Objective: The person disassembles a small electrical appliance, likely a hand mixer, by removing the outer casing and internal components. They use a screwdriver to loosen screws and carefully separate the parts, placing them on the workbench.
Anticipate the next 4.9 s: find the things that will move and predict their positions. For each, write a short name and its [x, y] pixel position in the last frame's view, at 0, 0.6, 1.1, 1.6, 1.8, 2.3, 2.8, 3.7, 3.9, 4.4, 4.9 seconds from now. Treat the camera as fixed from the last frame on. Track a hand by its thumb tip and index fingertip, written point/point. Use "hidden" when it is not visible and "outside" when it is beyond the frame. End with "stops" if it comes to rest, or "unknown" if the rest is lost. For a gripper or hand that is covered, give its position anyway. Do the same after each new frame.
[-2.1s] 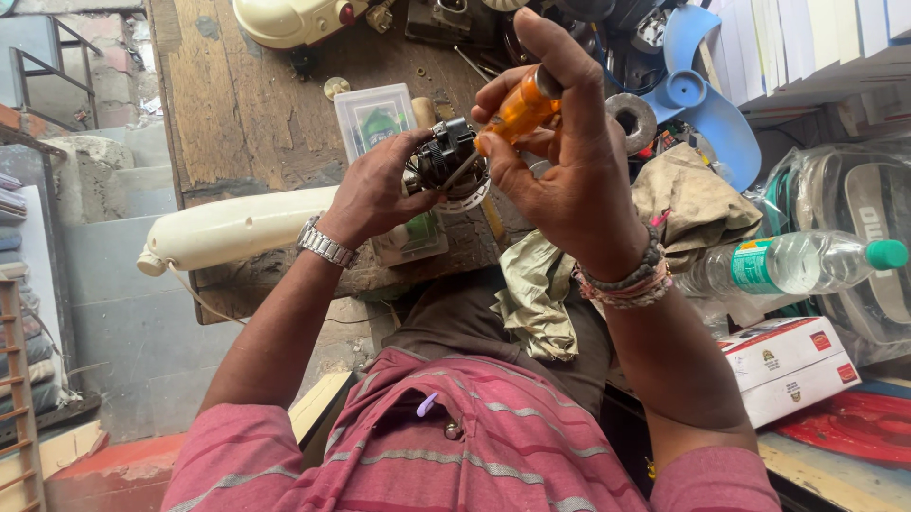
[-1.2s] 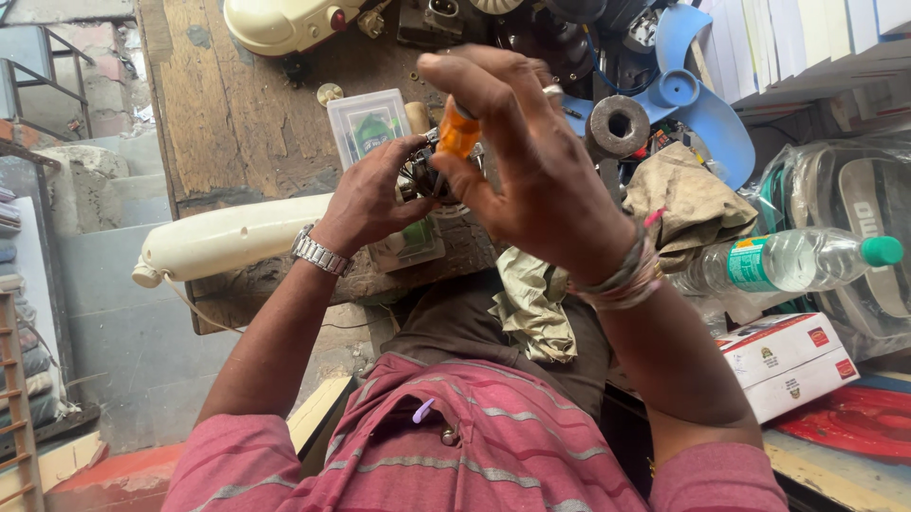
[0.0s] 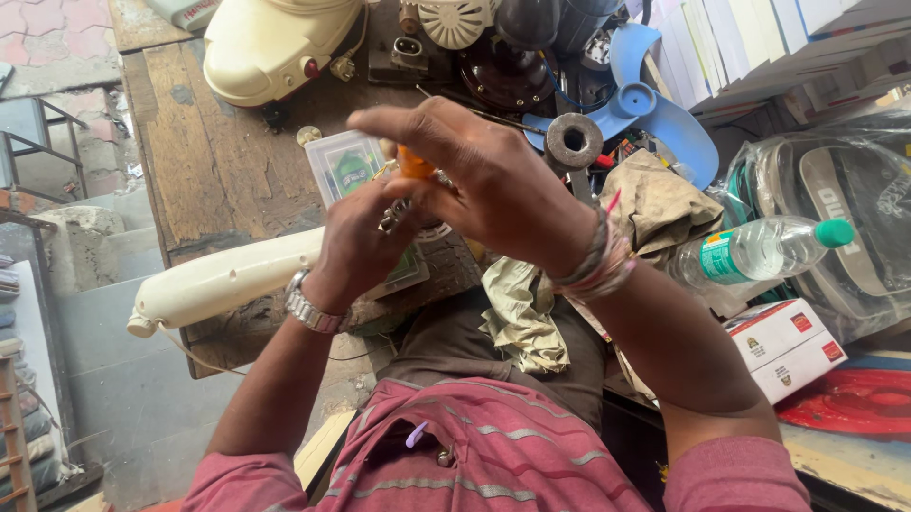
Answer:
orange-handled screwdriver: [414, 165] [417, 157] [420, 161] [418, 160] [413, 162] [417, 163] [414, 165] [413, 171] [415, 175] [406, 183] [418, 175]
small metal motor assembly: [403, 213] [417, 212] [428, 210] [412, 216] [410, 216] [398, 215] [409, 217] stops
left hand: [424, 211]/[418, 193] [417, 198]/[417, 187] [420, 203]/[423, 190] [410, 243]/[389, 149] [408, 243]/[386, 158] stops
right hand: [401, 192]/[362, 116] [400, 182]/[380, 113] [399, 192]/[370, 125] [395, 177]/[386, 91] [394, 191]/[368, 116] [401, 176]/[390, 110] [394, 189]/[372, 106] [392, 199]/[350, 136] [397, 190]/[383, 117] [392, 203]/[360, 151] [400, 193]/[391, 121]

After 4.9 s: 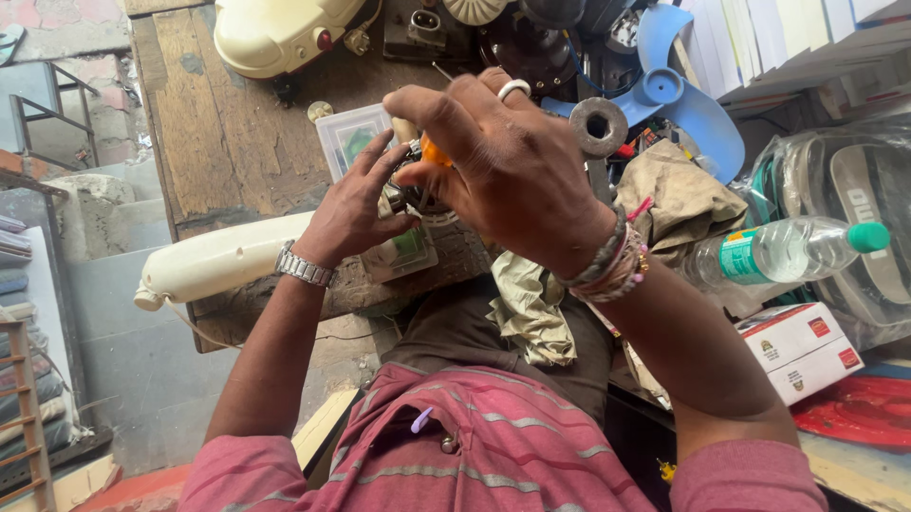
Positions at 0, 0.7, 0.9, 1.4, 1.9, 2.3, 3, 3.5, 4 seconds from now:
orange-handled screwdriver: [434, 155] [433, 144] [432, 146] [427, 151] [422, 154] [426, 153] [425, 158] [425, 157] [419, 165]
right hand: [415, 173]/[409, 95] [409, 158]/[396, 75] [404, 174]/[392, 78] [412, 173]/[383, 116] [405, 181]/[365, 109] [413, 172]/[388, 94] [403, 185]/[379, 100] [408, 182]/[389, 105] [411, 188]/[370, 131]

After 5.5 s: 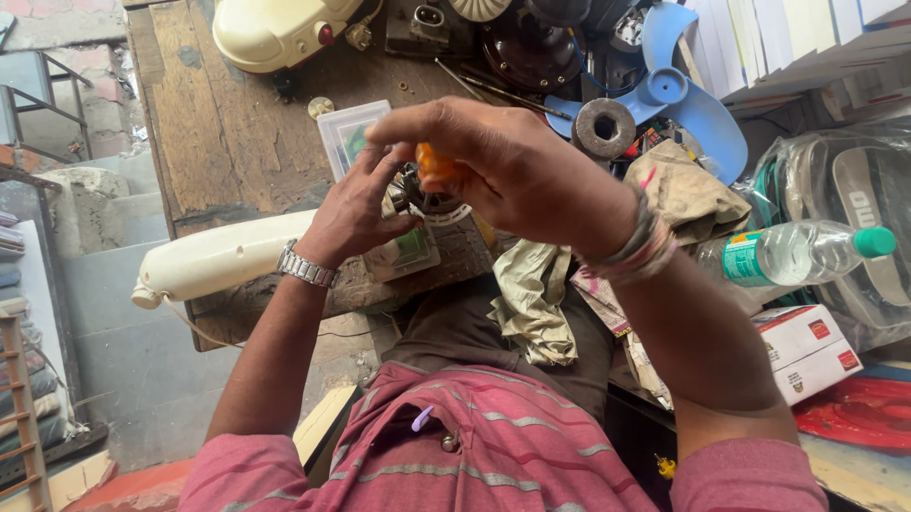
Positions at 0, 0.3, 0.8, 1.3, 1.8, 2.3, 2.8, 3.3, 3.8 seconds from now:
left hand: [419, 226]/[412, 139] [419, 225]/[409, 142] [418, 227]/[405, 132] [438, 221]/[406, 116] [450, 206]/[431, 160] [451, 211]/[430, 148] [450, 208]/[430, 161] stops
right hand: [426, 188]/[372, 133] [414, 187]/[382, 117] [433, 185]/[375, 137] [398, 204]/[383, 113] [456, 196]/[421, 229] [464, 99]/[428, 115] [405, 151]/[390, 181] [393, 172]/[393, 198] [409, 134]/[405, 159]

